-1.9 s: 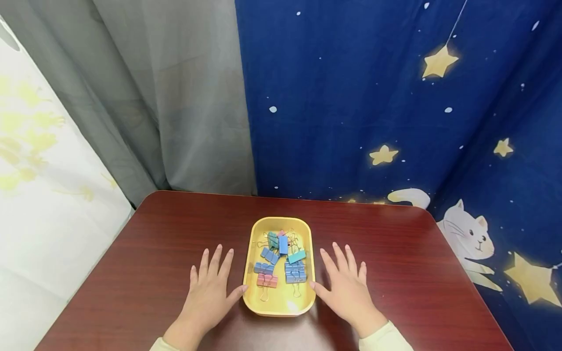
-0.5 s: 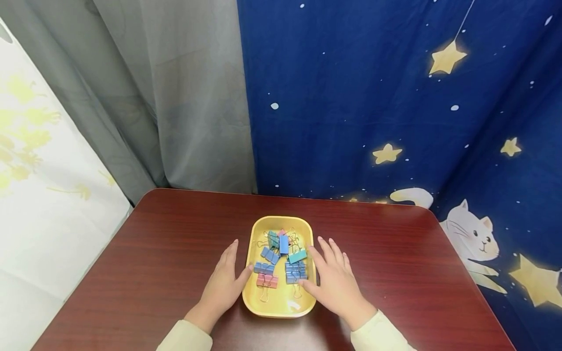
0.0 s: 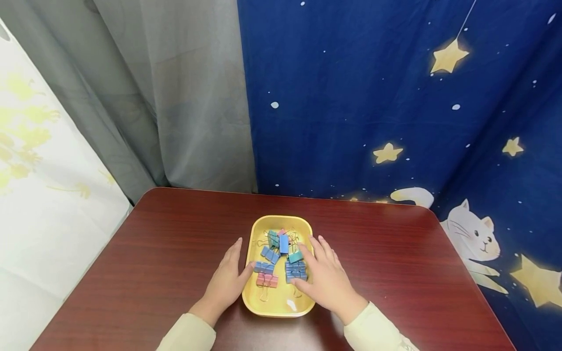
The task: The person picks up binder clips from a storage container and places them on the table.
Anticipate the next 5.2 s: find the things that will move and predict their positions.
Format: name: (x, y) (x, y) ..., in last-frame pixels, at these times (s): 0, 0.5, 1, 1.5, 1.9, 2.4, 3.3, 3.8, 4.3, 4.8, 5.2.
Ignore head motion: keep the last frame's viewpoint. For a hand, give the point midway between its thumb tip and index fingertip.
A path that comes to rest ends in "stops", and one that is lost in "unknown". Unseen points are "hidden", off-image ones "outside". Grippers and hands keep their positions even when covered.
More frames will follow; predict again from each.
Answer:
right hand: (290, 263) (280, 267) (267, 271) (261, 279) (260, 288) (255, 290) (255, 296) (255, 295) (256, 292) (258, 296) (262, 289)

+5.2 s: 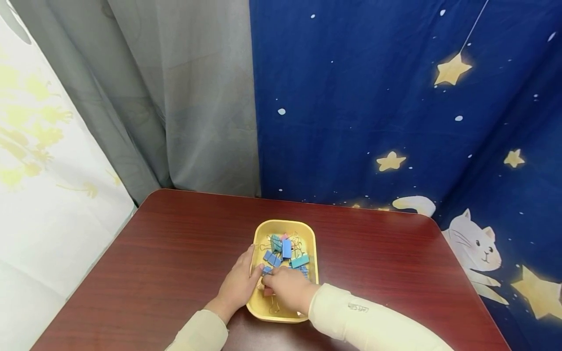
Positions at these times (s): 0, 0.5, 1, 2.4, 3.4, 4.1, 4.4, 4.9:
pink binder clip: (270, 292) (279, 285) (292, 266) (329, 257) (329, 272) (326, 276) stops
right hand: (265, 293) (272, 286) (283, 266) (322, 255) (321, 271) (318, 275) stops

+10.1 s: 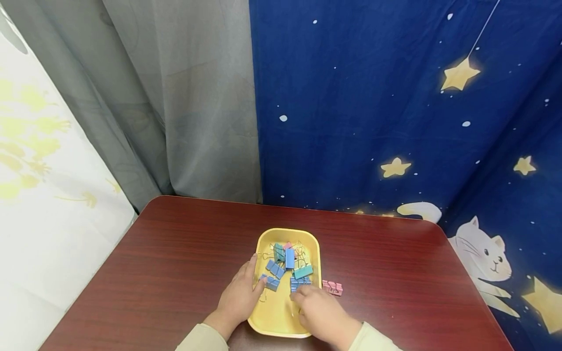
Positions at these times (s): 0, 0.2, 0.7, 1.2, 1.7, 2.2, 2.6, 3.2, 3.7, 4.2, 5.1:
blue binder clip: (294, 291) hidden hidden hidden hidden hidden hidden hidden hidden (289, 292) (306, 274)
right hand: (291, 306) (291, 306) (290, 304) (291, 301) (292, 295) (292, 295) (291, 294) (292, 297) (287, 304) (283, 295) (295, 271)

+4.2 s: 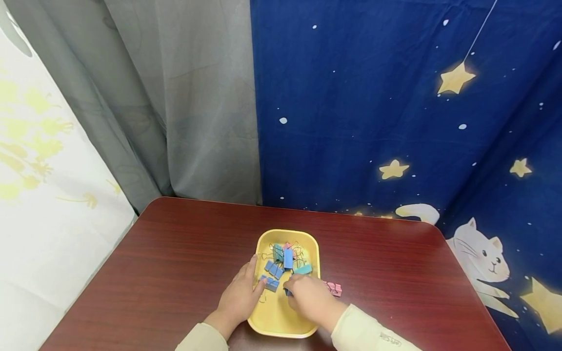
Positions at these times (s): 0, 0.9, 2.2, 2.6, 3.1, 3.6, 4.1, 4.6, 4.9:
blue binder clip: (288, 292) (305, 273) (337, 272) (342, 276) (346, 283) (347, 285) (348, 288) hidden hidden
right hand: (282, 295) (294, 271) (329, 272) (335, 276) (342, 285) (346, 290) stops

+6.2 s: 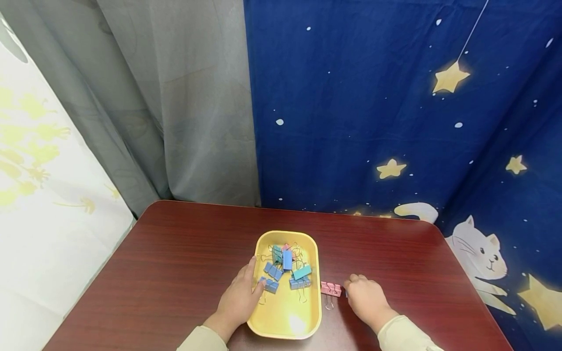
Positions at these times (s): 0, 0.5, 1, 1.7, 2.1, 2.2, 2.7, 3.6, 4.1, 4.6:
right hand: (346, 294) (338, 279) (328, 270) (309, 273) (301, 277) stops

